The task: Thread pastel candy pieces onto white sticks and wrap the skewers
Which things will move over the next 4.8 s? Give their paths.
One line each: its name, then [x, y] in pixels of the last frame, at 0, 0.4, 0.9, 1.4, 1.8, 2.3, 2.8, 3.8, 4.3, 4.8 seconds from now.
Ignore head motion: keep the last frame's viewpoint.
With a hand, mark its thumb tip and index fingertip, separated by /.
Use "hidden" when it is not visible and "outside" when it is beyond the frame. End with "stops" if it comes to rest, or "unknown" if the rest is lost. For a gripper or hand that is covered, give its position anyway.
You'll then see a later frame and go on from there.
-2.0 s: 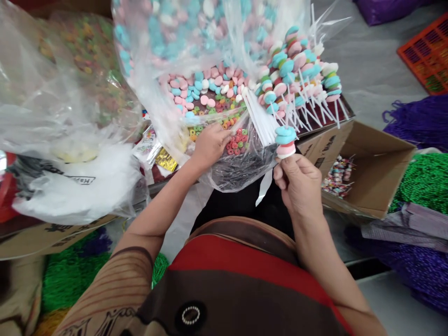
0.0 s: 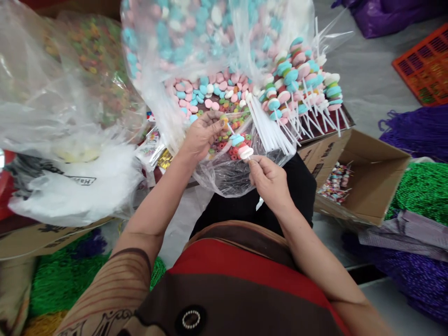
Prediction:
candy skewer on white stick: [242, 147] [244, 150] [243, 140] [254, 138] [258, 139] [253, 142] [254, 140] [254, 142] [254, 142] [248, 146]
orange ring candy: [225, 119] [234, 133] [237, 126] [250, 124] [256, 124] [250, 129] [252, 128] [251, 130] [251, 129] [241, 134]
green ring candy: hidden hidden hidden hidden hidden [248, 123] [251, 124] [250, 126] [250, 126] [240, 129]
pink marshmallow piece: hidden hidden hidden hidden hidden hidden hidden hidden [219, 110] [233, 115]
left hand: [229, 117]/[221, 117] [235, 125]/[226, 124] [233, 129]/[239, 127] [207, 104]/[212, 102] [215, 103]/[216, 99] [244, 131]/[247, 130] [217, 104]/[224, 102] [210, 106]/[213, 108] [216, 114]/[221, 111] [237, 111]/[232, 106]
right hand: [249, 161]/[243, 164] [252, 166]/[243, 167] [245, 147]/[241, 154] [256, 149]/[252, 158] [258, 152]/[253, 160] [256, 153]/[251, 162] [257, 152]/[253, 162] [256, 154]/[252, 164] [256, 155]/[251, 164] [256, 161]/[248, 167]

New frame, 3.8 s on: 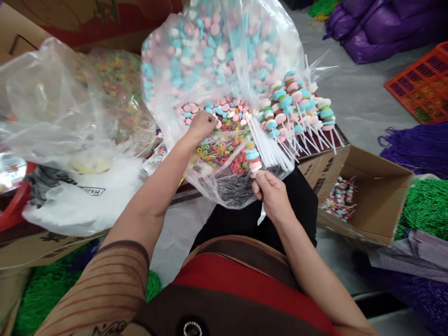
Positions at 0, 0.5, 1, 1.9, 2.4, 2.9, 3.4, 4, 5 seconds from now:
candy skewer on white stick: [253, 159] [253, 158] [248, 163] [253, 163] [249, 166] [247, 166] [261, 160] [271, 143] [256, 174]
orange ring candy: [251, 147] [250, 147] [241, 151] [247, 153] [243, 156] [241, 157] [258, 150] [272, 131] [251, 165]
green ring candy: [250, 144] [250, 144] [240, 147] [245, 150] [242, 153] [240, 154] [257, 146] [272, 127] [249, 160]
pink marshmallow piece: hidden [222, 127] [234, 134] [232, 139] [234, 142] [231, 141] [231, 141] [252, 163] [246, 148]
left hand: [213, 124]/[216, 126] [219, 131]/[224, 128] [238, 131]/[234, 126] [229, 127]/[231, 134] [231, 129]/[234, 137] [229, 127]/[231, 144] [232, 130]/[233, 141] [249, 148]/[253, 154] [247, 140]/[249, 150]
right hand: [255, 170]/[252, 179] [256, 171]/[251, 178] [255, 176]/[248, 182] [261, 178]/[253, 182] [258, 181]/[251, 185] [257, 182]/[251, 187] [263, 177]/[257, 180] [257, 161]/[261, 170] [261, 192]/[252, 197]

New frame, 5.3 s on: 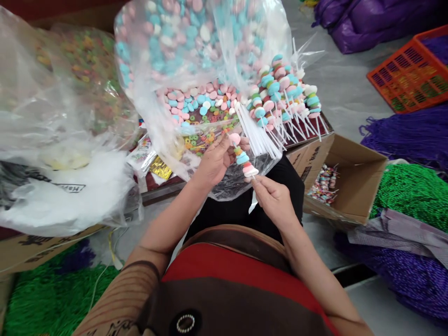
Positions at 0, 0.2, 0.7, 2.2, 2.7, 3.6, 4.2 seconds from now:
white stick for a new skewer: hidden hidden hidden hidden [243, 126] [248, 179] [256, 173]
right hand: [252, 179]/[243, 183] [253, 179]/[243, 182] [247, 178]/[237, 183] [247, 139]/[248, 137] [246, 139]/[247, 141] [248, 174]/[243, 181] [252, 172]/[250, 177]

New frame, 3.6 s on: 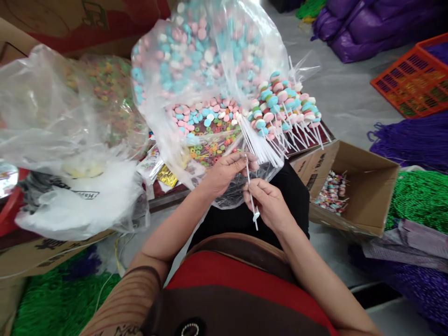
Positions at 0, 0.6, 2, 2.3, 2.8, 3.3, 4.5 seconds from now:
white stick for a new skewer: [250, 187] [258, 182] [270, 165] [273, 168] [273, 171] [274, 172] [251, 183]
blue and white marshmallow pair: hidden hidden [247, 160] [254, 168] [254, 167] [253, 174] [238, 163]
left hand: [252, 155]/[255, 160] [205, 124]/[205, 124] [254, 161]/[247, 157] [252, 165]/[251, 166] [254, 168]/[247, 168] [255, 175]/[251, 170] [242, 165]/[237, 158]
right hand: [250, 182]/[246, 189] [254, 180]/[253, 185] [257, 164]/[255, 160] [253, 165]/[257, 167] [258, 169]/[259, 173] [260, 172]/[257, 174] [258, 199]/[242, 191]

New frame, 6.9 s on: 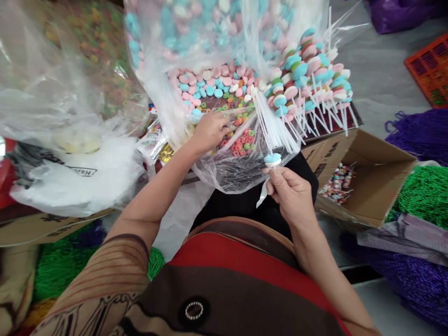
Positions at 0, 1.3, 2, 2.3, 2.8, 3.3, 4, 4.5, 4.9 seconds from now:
white stick for a new skewer: [273, 168] [256, 169] [253, 172] [255, 171] [254, 169] [269, 160] [272, 163] stops
blue and white marshmallow pair: [272, 161] [254, 163] [251, 167] [252, 165] [252, 165] [269, 156] [272, 159] stops
orange ring candy: hidden [241, 135] [241, 149] [241, 147] [243, 148] [268, 149] [272, 150] stops
left hand: [231, 129]/[227, 133] [248, 132]/[233, 135] [243, 146]/[234, 146] [241, 139]/[232, 140] [247, 146]/[240, 145] [247, 131]/[239, 135] [206, 90]/[206, 95] [217, 94]/[217, 96] [224, 98]/[221, 99]
right hand: [270, 169]/[260, 173] [255, 176]/[244, 175] [255, 180]/[243, 177] [256, 180]/[244, 173] [255, 177]/[244, 177] [264, 160]/[255, 168] [270, 164]/[258, 171] stops

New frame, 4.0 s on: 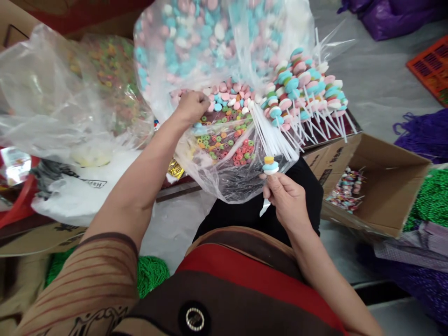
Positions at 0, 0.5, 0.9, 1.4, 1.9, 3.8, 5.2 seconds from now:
white stick for a new skewer: [271, 172] [271, 171] [271, 172] [267, 170] [264, 169] [294, 170] [267, 173]
blue and white marshmallow pair: [271, 168] [271, 168] [271, 168] [266, 165] [262, 164] [294, 168] [267, 171]
orange ring candy: [270, 160] [270, 160] [269, 160] [264, 157] [258, 155] [294, 161] [265, 164]
pink and blue marshmallow pair: hidden hidden hidden [222, 106] [251, 131] [295, 153] [264, 158]
left hand: [207, 105]/[207, 109] [217, 107]/[218, 110] [224, 111]/[221, 112] [221, 111]/[223, 104] [251, 132]/[249, 127] [243, 139]/[241, 143] unknown
right hand: [268, 173]/[258, 179] [268, 174]/[258, 179] [268, 175]/[258, 180] [264, 174]/[254, 177] [262, 176]/[251, 177] [290, 170]/[277, 178] [264, 175]/[257, 184]

